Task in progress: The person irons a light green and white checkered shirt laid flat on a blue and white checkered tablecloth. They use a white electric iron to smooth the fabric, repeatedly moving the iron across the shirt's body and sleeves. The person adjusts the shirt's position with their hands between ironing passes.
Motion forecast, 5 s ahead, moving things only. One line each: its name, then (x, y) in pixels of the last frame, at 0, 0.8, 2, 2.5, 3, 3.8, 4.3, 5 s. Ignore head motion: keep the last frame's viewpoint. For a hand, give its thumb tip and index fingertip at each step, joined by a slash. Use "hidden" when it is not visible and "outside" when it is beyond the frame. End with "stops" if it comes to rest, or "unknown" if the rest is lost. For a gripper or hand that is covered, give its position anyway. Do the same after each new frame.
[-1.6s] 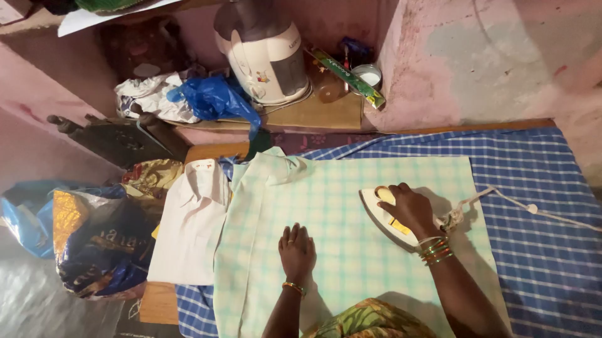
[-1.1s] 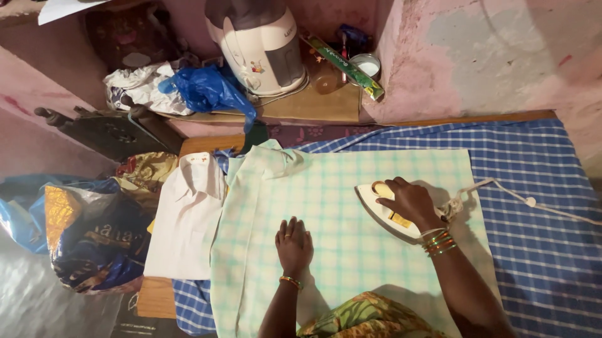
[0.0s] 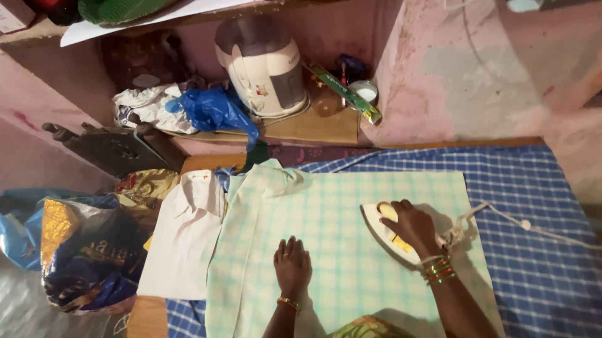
right hand: (382, 219)/(391, 204) (385, 225)/(390, 207) (387, 228)/(391, 210) (387, 228)/(394, 211) (387, 221)/(396, 205) (386, 224)/(392, 206) (388, 224)/(396, 208) (392, 227)/(402, 215)

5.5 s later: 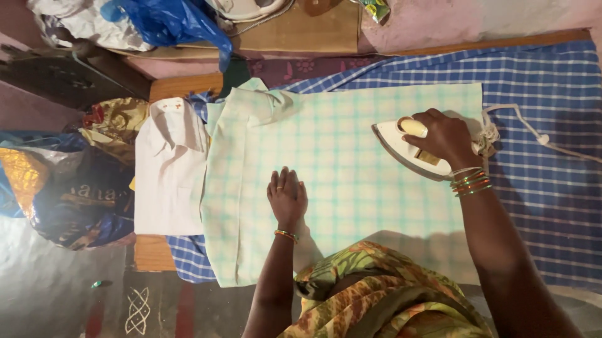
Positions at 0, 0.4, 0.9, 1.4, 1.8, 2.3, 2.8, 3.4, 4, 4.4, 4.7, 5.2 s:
white electric iron: (417, 150) (434, 153) (495, 159) (549, 162) (555, 162) (486, 149) stops
light green and white checkered shirt: (341, 177) (341, 177) (341, 177) (341, 177) (341, 177) (341, 177) (359, 164) (357, 167) (351, 166) (352, 171) (346, 167) (338, 140)
left hand: (301, 183)/(294, 171) (299, 185)/(293, 173) (298, 190)/(292, 177) (300, 190)/(293, 176) (302, 195)/(294, 183) (270, 239)/(262, 230) (246, 246)/(229, 246) (282, 270)/(279, 263) (283, 293)/(282, 283) (261, 299)/(261, 301) (221, 274)/(222, 271) (216, 148)/(202, 135)
right hand: (404, 139)/(415, 120) (423, 134)/(437, 116) (483, 132)/(498, 119) (536, 138)/(563, 130) (548, 138)/(568, 131) (494, 240)/(513, 237) (475, 229)/(496, 225) (460, 222)/(501, 221) (457, 233)/(462, 232) (446, 260)/(451, 256) (464, 235)/(481, 223) (461, 162)/(460, 153)

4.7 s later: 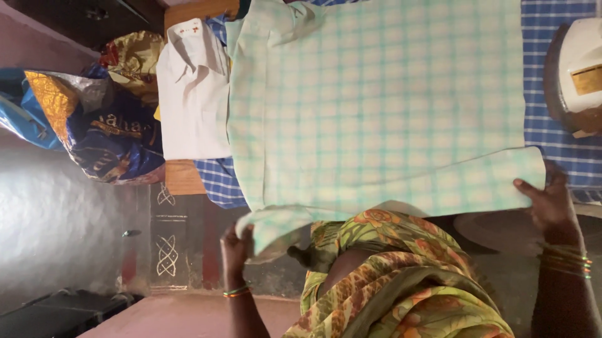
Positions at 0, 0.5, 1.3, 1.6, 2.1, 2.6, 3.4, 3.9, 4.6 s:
light green and white checkered shirt: (376, 108) (366, 76) (370, 73) (364, 76) (366, 80) (364, 75) (360, 78) (362, 78) (363, 72)
left hand: (250, 227)/(251, 223) (229, 96)/(211, 82) (253, 160)/(228, 152) (223, 154)/(222, 153) (226, 31)/(222, 21) (259, 134)/(249, 126) (242, 149)/(228, 146) (236, 142)/(231, 144) (305, 139)/(291, 114)
right hand: (516, 179)/(537, 164) (521, 92)/(520, 81) (495, 85)/(499, 86) (504, 82)/(510, 81) (500, 93)/(504, 79) (506, 82)/(503, 74) (525, 110)/(527, 115) (525, 106)/(536, 105) (420, 116)/(455, 91)

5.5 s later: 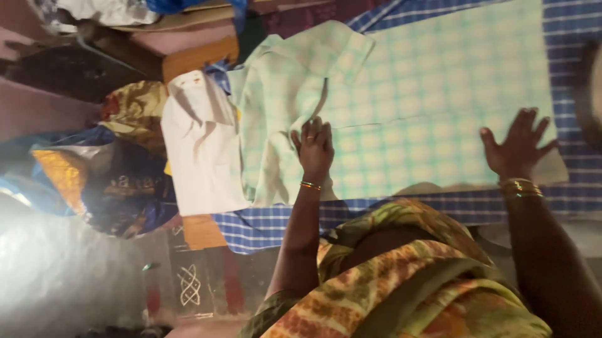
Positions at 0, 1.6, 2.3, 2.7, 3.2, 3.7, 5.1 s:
left hand: (328, 129)/(328, 121) (306, 174)/(287, 156) (392, 163)/(379, 135) (381, 158)/(381, 132) (390, 159)/(367, 137) (382, 152)/(356, 131) (367, 147)/(345, 125)
right hand: (483, 129)/(527, 111) (508, 131)/(553, 107) (513, 153)/(550, 137) (375, 161)/(384, 138) (508, 133)/(537, 108) (490, 131)/(517, 104) (460, 142)/(488, 107)

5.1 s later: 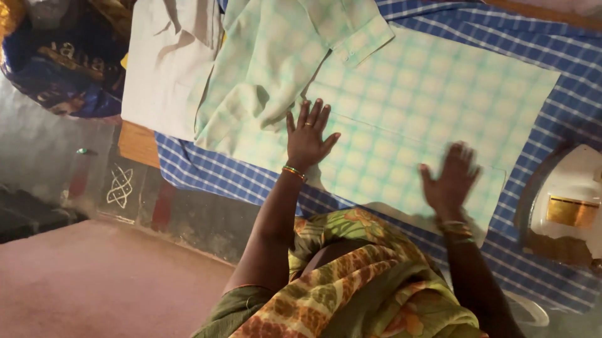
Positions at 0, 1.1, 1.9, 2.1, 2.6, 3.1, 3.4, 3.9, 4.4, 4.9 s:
white electric iron: (569, 204) (569, 204) (569, 204) (569, 204) (569, 204) (569, 204) (569, 204) (564, 196) (566, 184) (520, 180)
left hand: (338, 135)/(326, 105) (254, 133)/(225, 117) (349, 160)/(345, 131) (331, 140)/(318, 111) (329, 127)/(315, 101) (343, 165)/(334, 135) (328, 136)/(308, 107) (328, 122)/(313, 95) (357, 162)/(349, 134) (353, 162)/(343, 134)
right hand: (421, 164)/(458, 142) (427, 162)/(460, 136) (345, 173)/(360, 143) (416, 173)/(449, 150) (452, 161)/(493, 147) (376, 172)/(394, 143) (442, 160)/(476, 140) (581, 186)/(601, 176) (574, 184)/(589, 188) (539, 195)/(557, 186)

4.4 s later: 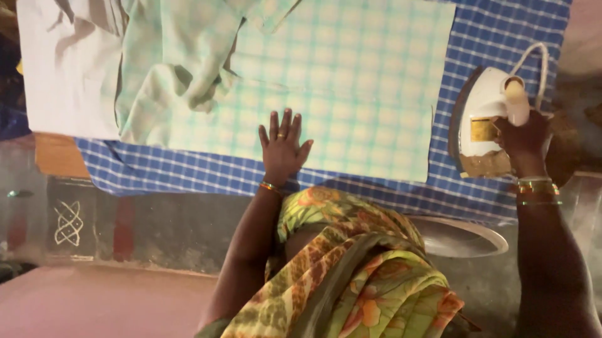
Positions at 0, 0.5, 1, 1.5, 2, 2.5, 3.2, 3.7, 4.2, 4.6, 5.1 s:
white electric iron: (489, 122) (455, 130) (443, 138) (399, 103) (399, 103) (406, 113) (401, 105) (407, 134) (409, 132) (406, 136) (407, 140)
left hand: (311, 141)/(297, 115) (307, 142)/(291, 116) (286, 136)/(268, 115) stops
right hand: (493, 118)/(505, 120) (469, 134)/(481, 123) (454, 138)/(459, 120) (402, 96)/(416, 83) (399, 88)/(420, 76) (408, 100)/(425, 90) (402, 89)/(424, 73) (409, 124)/(426, 109) (399, 115)/(424, 86) (401, 101)/(417, 94) (402, 103)/(414, 94)

